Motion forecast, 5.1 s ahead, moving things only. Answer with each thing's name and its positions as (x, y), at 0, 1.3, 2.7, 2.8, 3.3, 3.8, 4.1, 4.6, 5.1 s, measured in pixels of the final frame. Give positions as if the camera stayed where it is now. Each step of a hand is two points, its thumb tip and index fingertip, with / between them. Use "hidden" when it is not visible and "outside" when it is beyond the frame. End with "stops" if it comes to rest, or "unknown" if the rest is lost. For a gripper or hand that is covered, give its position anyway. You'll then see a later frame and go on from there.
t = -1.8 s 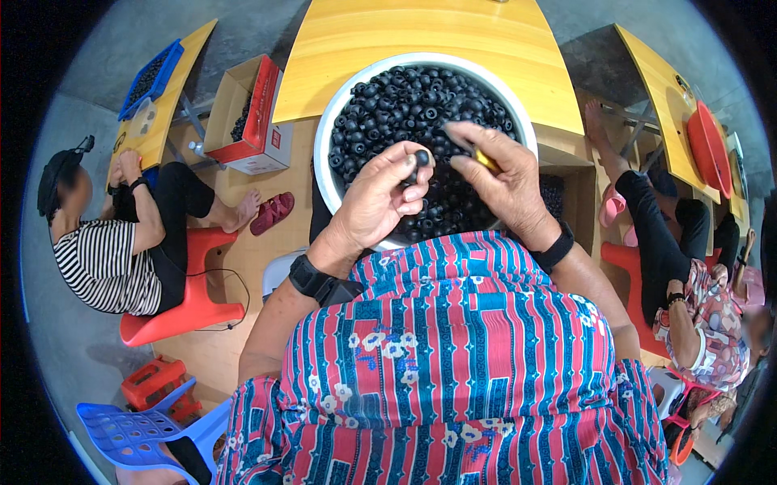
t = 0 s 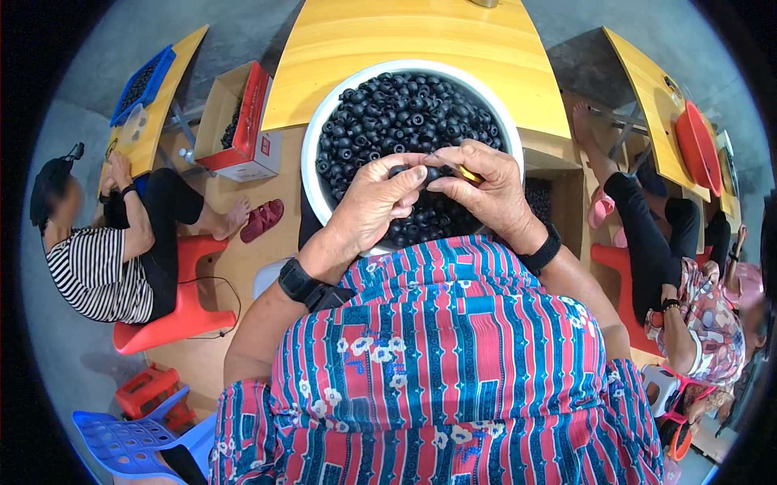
small knife with yellow handle: (459, 170) (447, 169) (439, 174) (439, 175) (439, 173) (457, 157) (444, 186) stops
small black rubber cap: (435, 175) (404, 170) stops
left hand: (419, 168)/(432, 161) (394, 159)/(412, 171) stops
right hand: (435, 188)/(437, 161) (436, 179)/(442, 166) (430, 188)/(439, 171) (429, 188)/(439, 172) (430, 182)/(442, 171) (443, 171)/(440, 153) (429, 197)/(418, 157) stops

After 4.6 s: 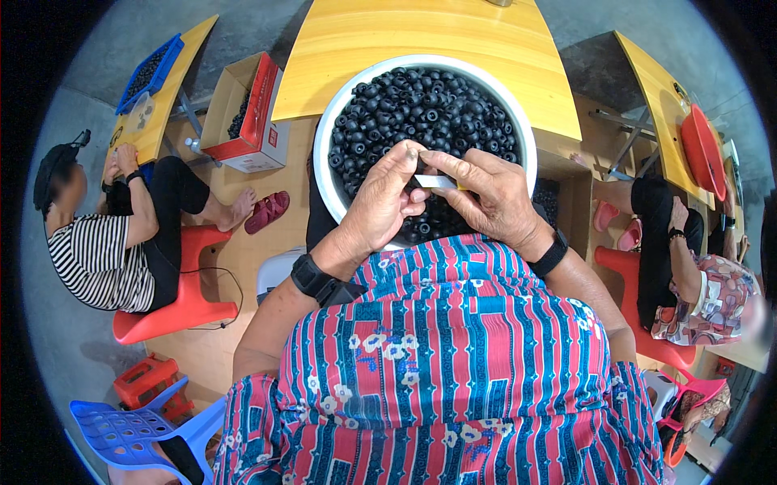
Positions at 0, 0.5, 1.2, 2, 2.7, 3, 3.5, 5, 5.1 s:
small knife with yellow handle: (454, 184) (454, 182) (429, 180) (452, 155) (348, 128) (262, 218) (248, 264) (220, 317) (220, 229)
small black rubber cap: (421, 166) (420, 164) (579, 165) hidden hidden hidden hidden hidden hidden
left hand: (408, 148)/(428, 163) (407, 149)/(426, 161) (576, 146)/(567, 160) (561, 87)/(576, 66) (391, 35)/(389, 24) (386, 51)/(381, 46) (396, 50)/(386, 44) (385, 55)/(386, 53) (393, 57)/(388, 50)
right hand: (443, 192)/(427, 153) (441, 192)/(428, 152) (435, 187)/(427, 168) (441, 161)/(438, 137) (324, 153)/(315, 166) (243, 240)/(264, 237) (242, 268)/(287, 259) (238, 312)/(244, 292) (241, 235)/(248, 218)

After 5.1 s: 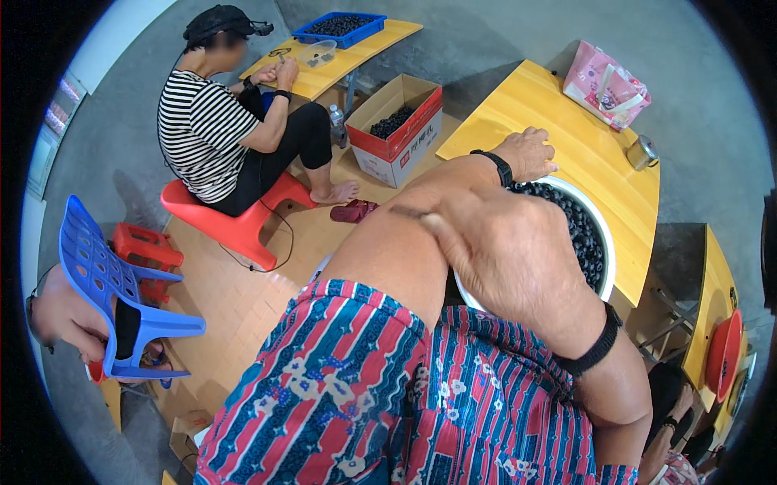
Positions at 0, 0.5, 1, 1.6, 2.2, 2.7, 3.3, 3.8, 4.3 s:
small knife with yellow handle: (427, 216) (415, 239) (409, 246) (417, 216) (551, 228) (617, 237) (601, 259) (596, 264) (596, 261)
left hand: (550, 169)/(547, 160) (550, 167)/(547, 157) (542, 162)/(541, 158) (547, 165)/(540, 154) (537, 167)/(535, 155) (523, 227)/(534, 221) (536, 262)/(557, 253) (535, 271)/(548, 260) (552, 238)/(547, 238)
right hand: (443, 233)/(454, 227) (433, 251)/(453, 248) (424, 258)/(443, 258) (432, 226)/(455, 232) (453, 202)/(466, 200) (617, 239)/(593, 240) (597, 262)/(580, 265) (593, 268)/(574, 273) (599, 265)/(576, 276)

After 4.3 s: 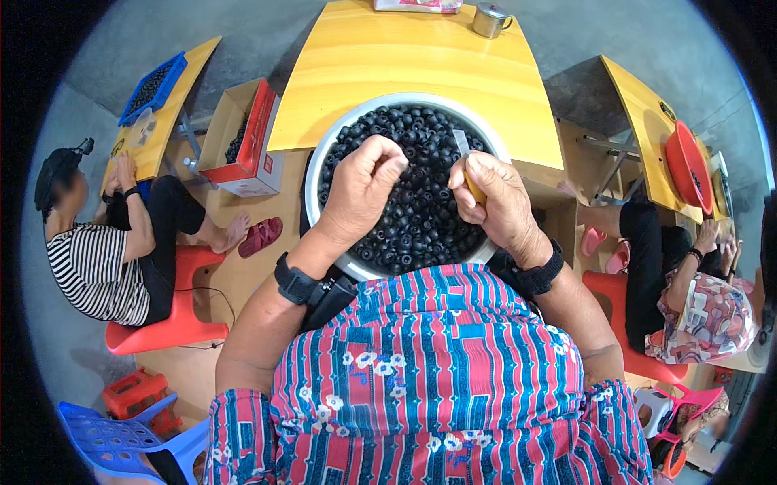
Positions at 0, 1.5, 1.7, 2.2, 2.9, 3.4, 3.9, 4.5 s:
small knife with yellow handle: (466, 158) (441, 181) (426, 193) (427, 203) (430, 198) (426, 202) (440, 189) (425, 220)
left hand: (405, 163)/(402, 165) (394, 177)/(416, 192) (389, 174)/(410, 194) (391, 180)/(408, 195) (394, 182)/(411, 195) (394, 184)/(409, 200) (387, 179)/(405, 197) (383, 179)/(406, 186)
right hand: (472, 160)/(454, 186) (420, 197)/(425, 184) (426, 203)/(433, 199) (415, 212)/(434, 203) (418, 207)/(433, 199) (415, 211)/(434, 203) (426, 198)/(429, 183) (416, 228)/(399, 182)

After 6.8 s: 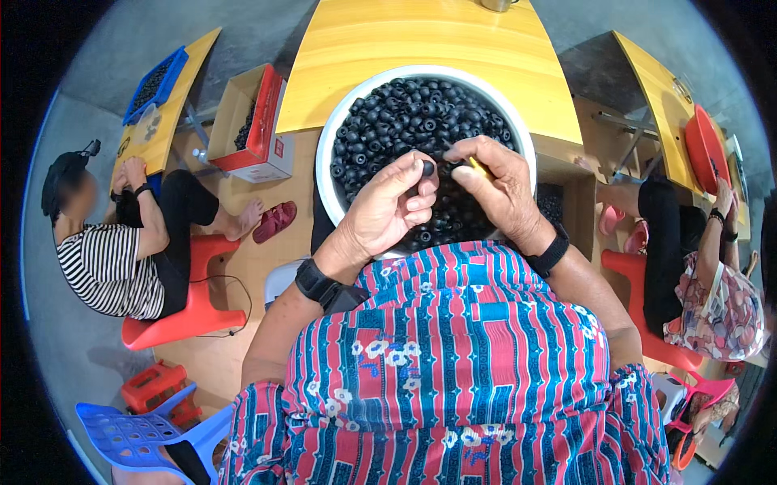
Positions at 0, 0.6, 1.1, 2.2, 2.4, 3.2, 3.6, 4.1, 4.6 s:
small knife with yellow handle: (469, 159) (447, 177) (448, 176) (446, 171) (446, 170) (440, 167) (447, 153) (453, 179) (451, 189)
left hand: (417, 165)/(435, 167) (405, 157)/(421, 170) (406, 159)/(426, 166) (408, 158)/(425, 165) (408, 154)/(421, 167) (409, 163)/(422, 164) (407, 162)/(420, 174) (407, 163)/(423, 163) (405, 162)/(424, 163)
right hand: (455, 173)/(454, 158) (435, 188)/(451, 177) (437, 185)/(450, 174) (435, 182)/(447, 172) (435, 181)/(447, 171) (433, 175)/(452, 176) (442, 159)/(457, 161) (440, 186)/(424, 152) (440, 194)/(422, 159)

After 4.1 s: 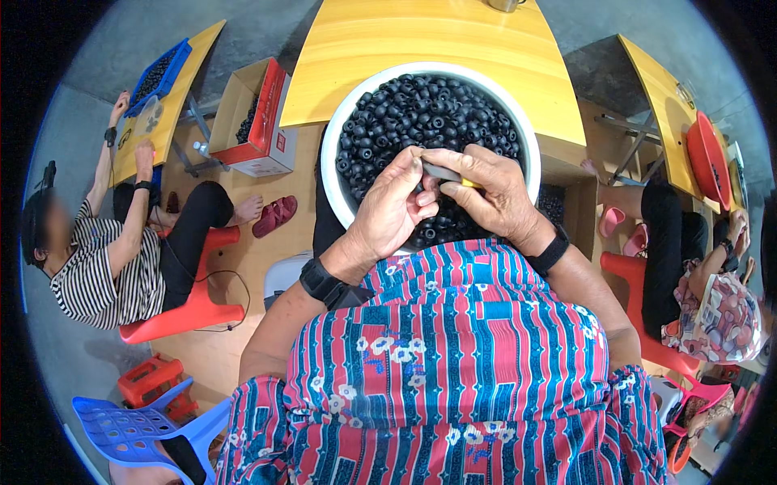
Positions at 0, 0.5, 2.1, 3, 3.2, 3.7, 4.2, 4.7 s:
small knife with yellow handle: (461, 179) (459, 189) (506, 147) (456, 183) (456, 182) (457, 179) (457, 177) (467, 147)
small black rubber cap: hidden hidden (439, 155) (425, 168) stops
left hand: (415, 162)/(430, 162) (413, 161)/(432, 162) (430, 153)/(441, 158) (417, 168)/(436, 165) stops
right hand: (448, 186)/(433, 151) (448, 194)/(431, 159) (487, 155)/(479, 140) (443, 196)/(460, 182) (441, 196)/(459, 180) (443, 192)/(458, 177) (445, 189)/(458, 177) (456, 162)/(468, 160)

